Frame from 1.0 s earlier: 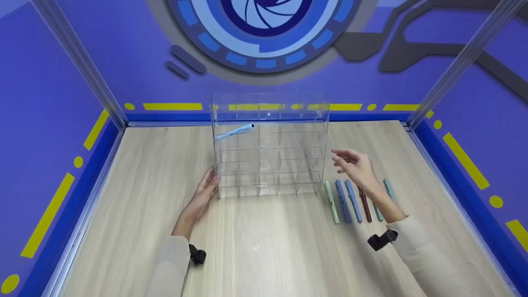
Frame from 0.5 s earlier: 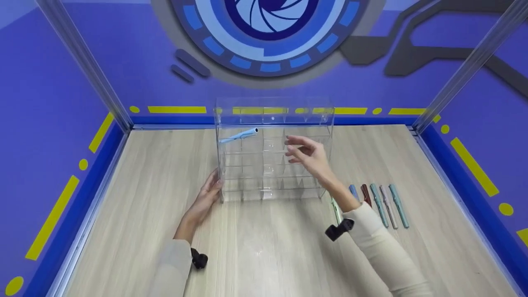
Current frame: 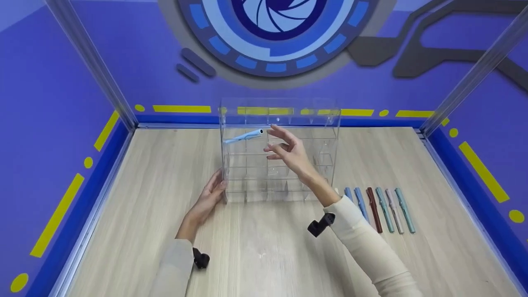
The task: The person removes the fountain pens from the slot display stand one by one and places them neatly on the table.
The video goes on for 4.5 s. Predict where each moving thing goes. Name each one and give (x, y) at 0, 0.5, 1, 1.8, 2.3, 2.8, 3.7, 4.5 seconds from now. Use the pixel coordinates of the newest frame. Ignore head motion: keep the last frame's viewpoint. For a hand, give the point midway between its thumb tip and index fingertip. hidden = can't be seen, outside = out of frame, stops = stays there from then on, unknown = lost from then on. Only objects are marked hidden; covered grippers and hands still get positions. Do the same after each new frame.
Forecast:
light blue fountain pen: (245, 136) (244, 137) (248, 136) (278, 133) (311, 146) (341, 158) (388, 178) (416, 201)
right hand: (274, 138) (258, 138) (261, 138) (292, 135) (322, 140) (351, 148) (395, 168) (415, 191)

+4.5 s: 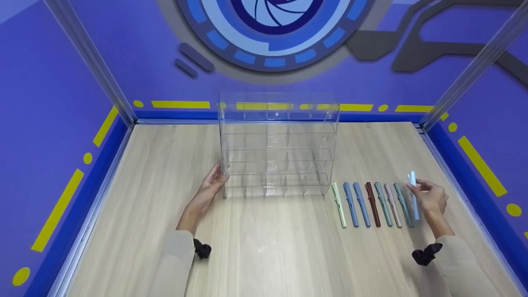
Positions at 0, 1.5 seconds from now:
right hand: (413, 186) (412, 197)

